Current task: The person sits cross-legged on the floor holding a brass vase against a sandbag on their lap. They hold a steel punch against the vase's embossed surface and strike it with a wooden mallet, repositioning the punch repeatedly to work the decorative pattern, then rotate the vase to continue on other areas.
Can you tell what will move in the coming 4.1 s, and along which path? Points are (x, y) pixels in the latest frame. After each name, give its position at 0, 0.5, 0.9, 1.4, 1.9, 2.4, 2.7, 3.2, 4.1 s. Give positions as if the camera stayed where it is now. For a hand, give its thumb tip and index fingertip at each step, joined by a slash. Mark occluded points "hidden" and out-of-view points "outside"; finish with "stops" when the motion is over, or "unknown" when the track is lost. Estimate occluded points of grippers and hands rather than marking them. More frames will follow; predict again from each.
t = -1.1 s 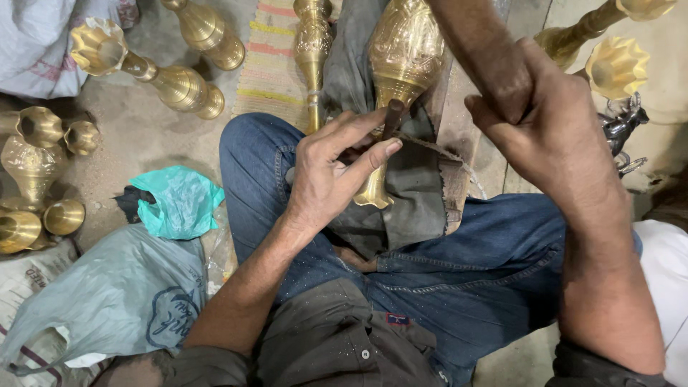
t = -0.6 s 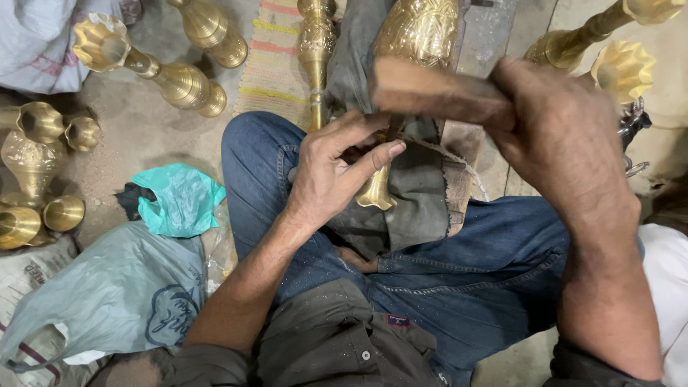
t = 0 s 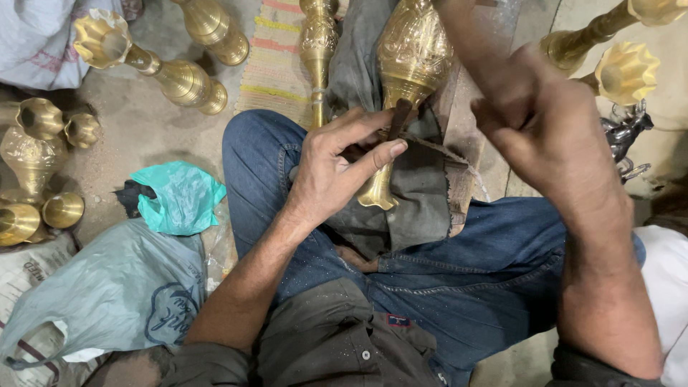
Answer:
wooden mallet: (484, 56) (451, 93) (488, 46) (454, 62) (462, 85) (469, 77) (502, 20) (501, 49) (465, 85)
large embossed brass vase: (412, 65) (417, 45) (410, 52) (419, 24) (419, 38) (423, 32) (420, 49) (426, 44) (429, 36)
left hand: (399, 151)/(395, 118) (396, 148)/(396, 116) (391, 147)/(391, 113) (389, 152)/(381, 117) (395, 151)/(388, 120) (400, 153)/(395, 122) (400, 153)/(398, 118) (406, 149)/(403, 120) (406, 150)/(407, 124)
right hand: (488, 117)/(507, 88) (483, 115)/(504, 91) (480, 105)/(508, 79) (478, 84)/(494, 51) (498, 88)/(527, 63) (508, 101)/(526, 68) (488, 102)/(522, 92) (491, 103)/(522, 74) (491, 101)/(516, 66)

